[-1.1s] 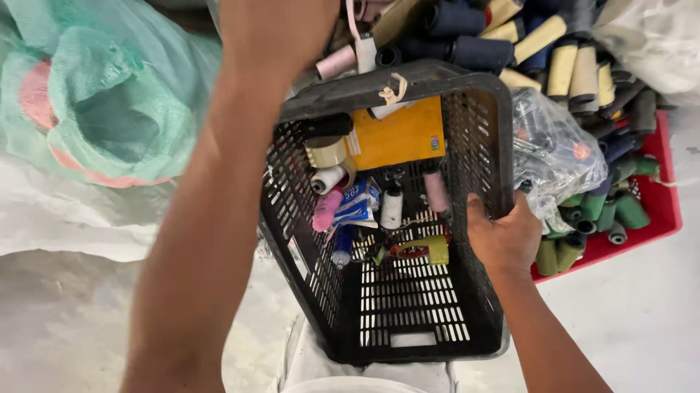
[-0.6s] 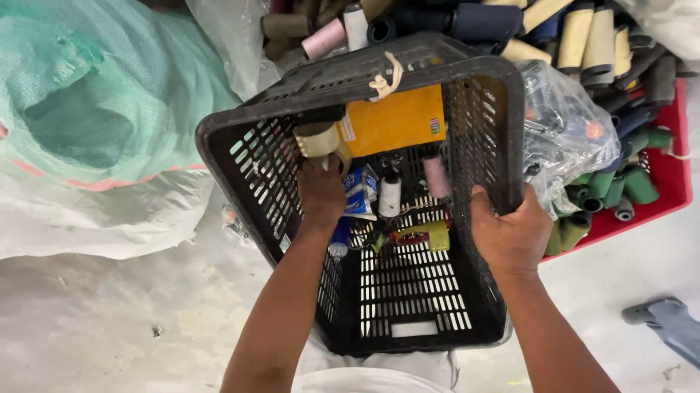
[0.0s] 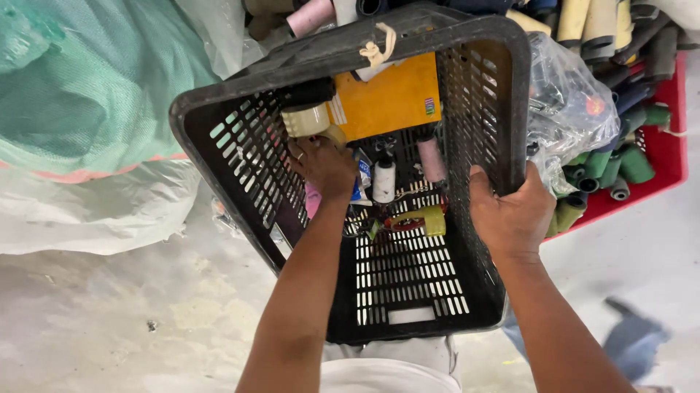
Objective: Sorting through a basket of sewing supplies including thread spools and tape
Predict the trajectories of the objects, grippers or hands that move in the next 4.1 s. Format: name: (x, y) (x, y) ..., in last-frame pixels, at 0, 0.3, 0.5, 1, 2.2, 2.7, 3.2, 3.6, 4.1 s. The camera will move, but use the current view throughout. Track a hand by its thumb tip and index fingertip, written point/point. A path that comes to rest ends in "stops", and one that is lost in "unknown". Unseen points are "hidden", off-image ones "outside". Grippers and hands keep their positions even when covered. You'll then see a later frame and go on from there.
clear tape roll: (331, 138) (331, 141) (318, 143) (390, 232) (362, 217) (353, 225) stops
white thread spool: (384, 181) (384, 181) (384, 181) (384, 181) (384, 181) (384, 181) (379, 202) (375, 218) hidden
pale pink thread spool: (431, 159) (431, 159) (431, 159) (431, 159) (431, 159) (431, 159) (431, 159) (423, 182) (415, 205)
blue thread spool: (336, 226) (336, 226) (336, 226) (336, 226) (350, 229) (357, 235) stops
left hand: (345, 150)/(329, 145) (339, 152)/(324, 146) (331, 156)/(315, 143) (391, 262)/(386, 260) (355, 246)/(351, 238) (358, 261)/(358, 238) (409, 190)/(412, 168) (438, 177)/(433, 153) (406, 219)/(403, 212)
right hand: (475, 168)/(497, 181) (475, 166)/(498, 180) (471, 168)/(497, 180) (476, 168)/(500, 179) (473, 171)/(495, 180) (473, 169)/(493, 178) (472, 175)/(497, 186) (470, 180)/(497, 188) (472, 181)/(498, 195)

